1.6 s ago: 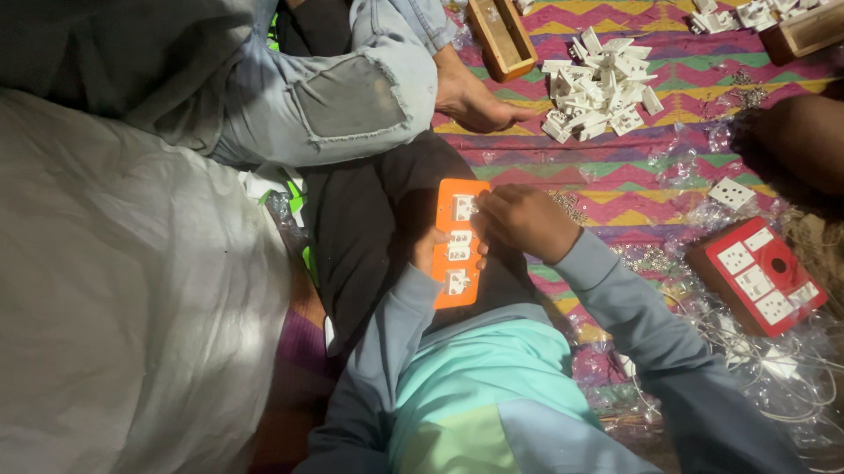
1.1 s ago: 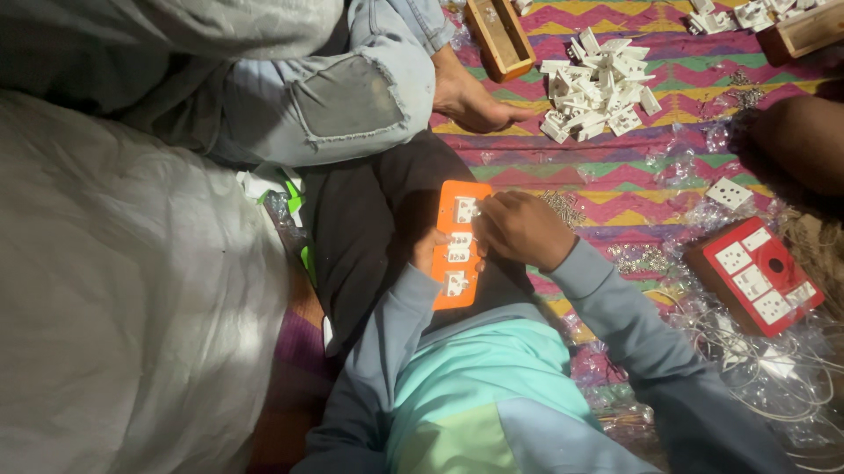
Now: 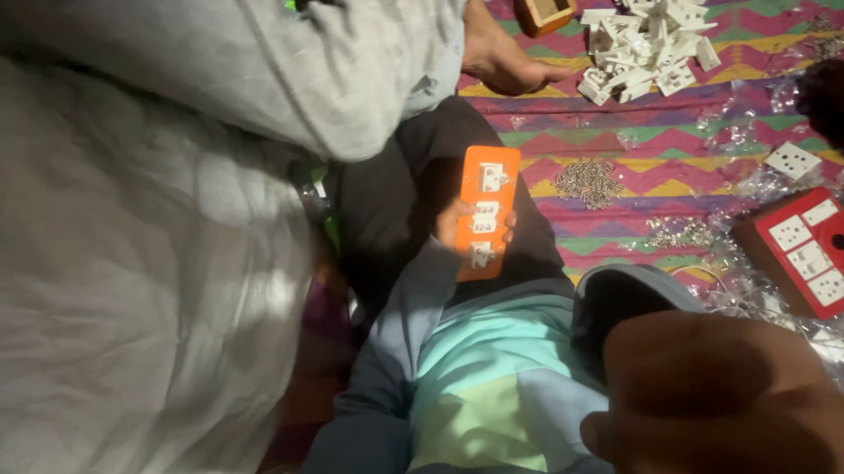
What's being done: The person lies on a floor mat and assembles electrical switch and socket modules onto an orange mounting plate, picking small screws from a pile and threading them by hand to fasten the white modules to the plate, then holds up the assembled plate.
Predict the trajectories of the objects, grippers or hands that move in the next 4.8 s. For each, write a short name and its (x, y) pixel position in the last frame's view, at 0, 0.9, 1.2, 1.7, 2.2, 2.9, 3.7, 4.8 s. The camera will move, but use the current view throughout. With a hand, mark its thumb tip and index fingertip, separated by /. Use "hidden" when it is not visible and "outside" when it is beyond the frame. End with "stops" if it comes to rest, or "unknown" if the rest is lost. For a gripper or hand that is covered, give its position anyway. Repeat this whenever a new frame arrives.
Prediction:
orange mounting plate with white switch and socket modules: (487, 215) (487, 204) (486, 206) (484, 207) (484, 209) (482, 211) (475, 215) (469, 222)
left hand: (468, 208)/(508, 194) (471, 195)/(504, 181) (471, 192)/(503, 181) (468, 196)/(500, 185) (466, 198)/(501, 189) (465, 199)/(498, 193) (455, 205)/(492, 196) (450, 217)/(489, 200)
right hand: (569, 424)/(584, 416) (509, 176)/(510, 181) (504, 184)/(508, 181) (510, 180)/(511, 168) (507, 182)/(509, 173) (505, 184)/(507, 175) (518, 185)/(515, 176) (616, 214)/(623, 212)

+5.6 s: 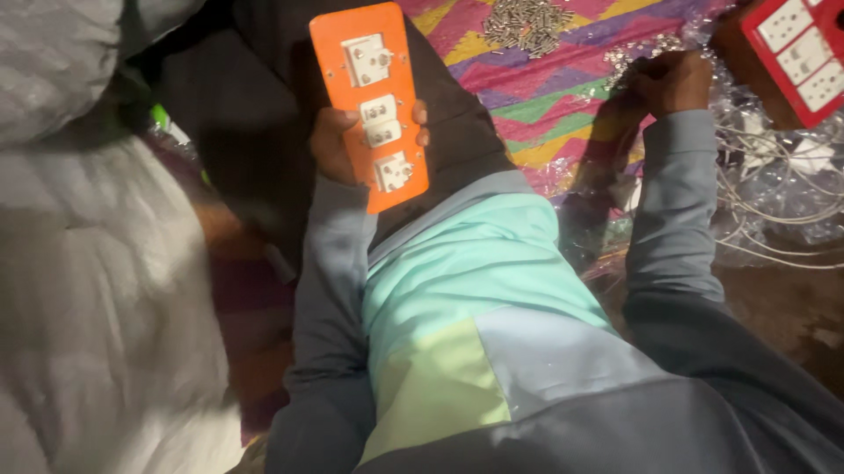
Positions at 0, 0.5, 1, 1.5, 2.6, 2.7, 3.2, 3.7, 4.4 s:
orange mounting plate with white switch and socket modules: (376, 112) (394, 102) (397, 102) (400, 98) (390, 94) (394, 96) (398, 91) (405, 70) (400, 76)
left hand: (349, 120)/(399, 90) (364, 103)/(412, 72) (369, 102)/(410, 62) (370, 98)/(410, 61) (363, 93)/(394, 69) (365, 100)/(402, 67) (371, 91)/(410, 55) (373, 66)/(411, 30) (375, 68)/(411, 29)
right hand: (632, 67)/(646, 62) (657, 52)/(658, 39) (424, 60)/(422, 57) (418, 44)/(418, 37) (411, 78)/(399, 62) (413, 75)/(408, 55) (410, 67)/(411, 51) (414, 45)/(417, 0) (411, 53)/(405, 16)

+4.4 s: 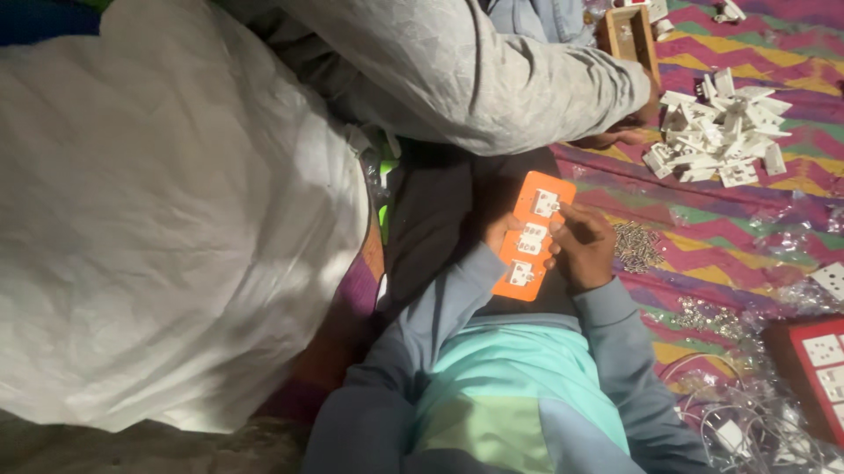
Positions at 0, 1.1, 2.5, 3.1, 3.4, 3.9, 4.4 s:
orange mounting plate with white switch and socket modules: (533, 237) (532, 235) (531, 234) (518, 241) (511, 236) (540, 244) (539, 244)
left hand: (518, 224)/(553, 217) (520, 218)/(555, 218) (517, 214)/(560, 211) (499, 225)/(541, 216) (513, 229)/(535, 201) (546, 264)/(560, 220) (548, 262)/(561, 228)
right hand: (553, 228)/(560, 208) (555, 224)/(559, 209) (588, 243)/(581, 235) (583, 247)/(575, 249) (628, 271)/(644, 263) (637, 258)/(644, 256) (609, 267)/(614, 266)

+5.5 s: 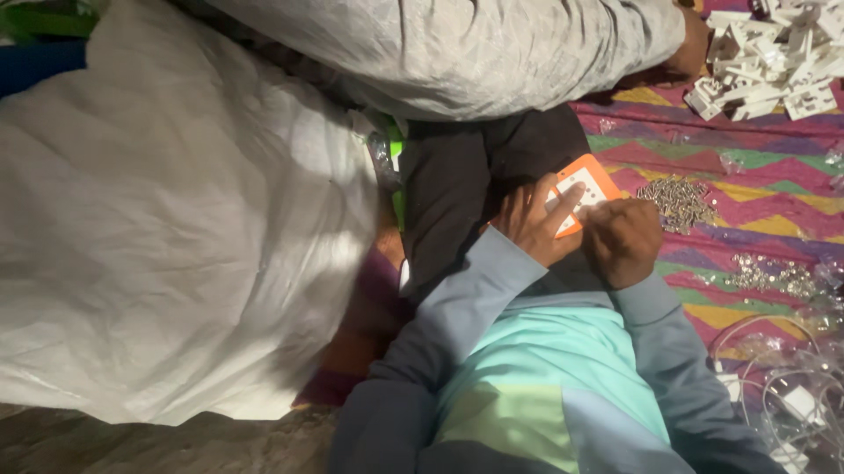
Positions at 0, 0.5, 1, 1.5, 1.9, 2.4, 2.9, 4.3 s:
left hand: (576, 231)/(581, 189) (579, 231)/(587, 203) (575, 229)/(589, 205) (578, 225)/(583, 191) (575, 221)/(582, 187) (579, 224)/(583, 186) (581, 226)/(586, 202) (582, 225)/(598, 203)
right hand: (582, 218)/(589, 212) (585, 225)/(594, 217) (590, 223)/(598, 203) (593, 199)/(597, 190) (588, 203)/(596, 188) (588, 201)/(599, 189) (622, 214)/(624, 214) (628, 196)/(635, 188)

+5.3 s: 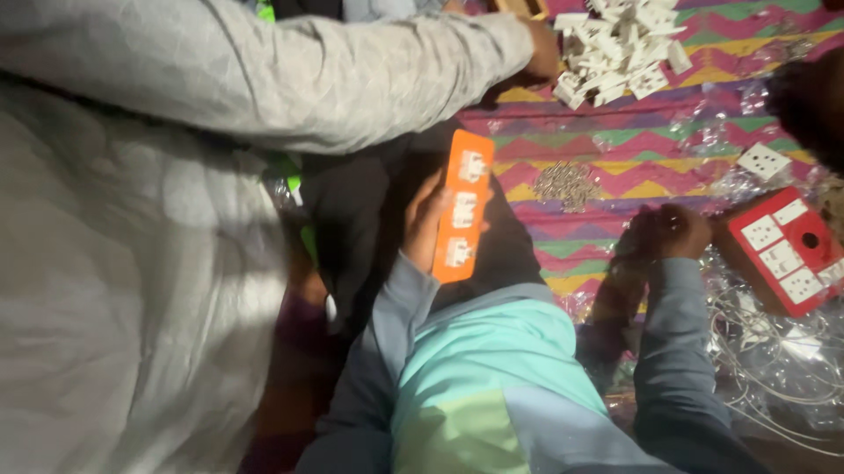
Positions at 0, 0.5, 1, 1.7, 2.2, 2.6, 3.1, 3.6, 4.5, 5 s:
orange mounting plate with white switch and socket modules: (463, 207) (483, 220) (486, 221) (485, 221) (482, 220) stops
left hand: (446, 194)/(463, 171) (470, 200)/(488, 182) (477, 202)/(493, 184) (478, 199)/(494, 185) (475, 200)/(488, 181) (473, 198)/(484, 178) stops
right hand: (658, 199)/(662, 201) (509, 191)/(512, 175) (506, 182)/(505, 170) (496, 191)/(501, 185) (496, 189)/(495, 175) (491, 191)/(490, 179) (492, 195)/(499, 182) stops

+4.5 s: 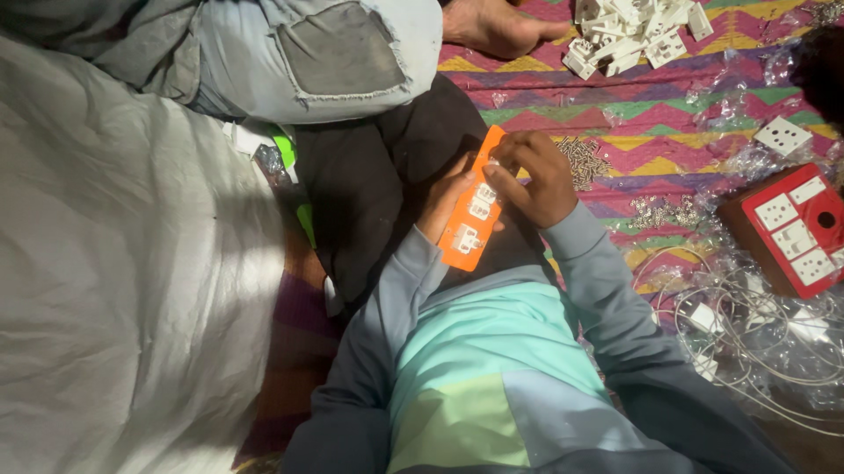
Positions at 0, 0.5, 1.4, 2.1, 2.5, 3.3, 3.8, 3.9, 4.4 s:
orange mounting plate with white switch and socket modules: (479, 200) (480, 201) (480, 202) (480, 201) (478, 202) (477, 201) (475, 201) (474, 202) (462, 203)
left hand: (468, 172)/(486, 152) (469, 175)/(489, 153) (468, 175)/(482, 150) (469, 174)/(484, 151) (468, 174)/(485, 152) (468, 174)/(483, 149) (466, 175)/(483, 151) (466, 175)/(483, 153) (446, 168)/(468, 149)
right hand: (490, 171)/(498, 156) (489, 172)/(501, 161) (490, 177)/(494, 156) (491, 177)/(494, 157) (489, 180)/(493, 164) (487, 178)/(492, 158) (485, 180)/(488, 155) (484, 179)/(488, 157) (475, 176)/(477, 151)

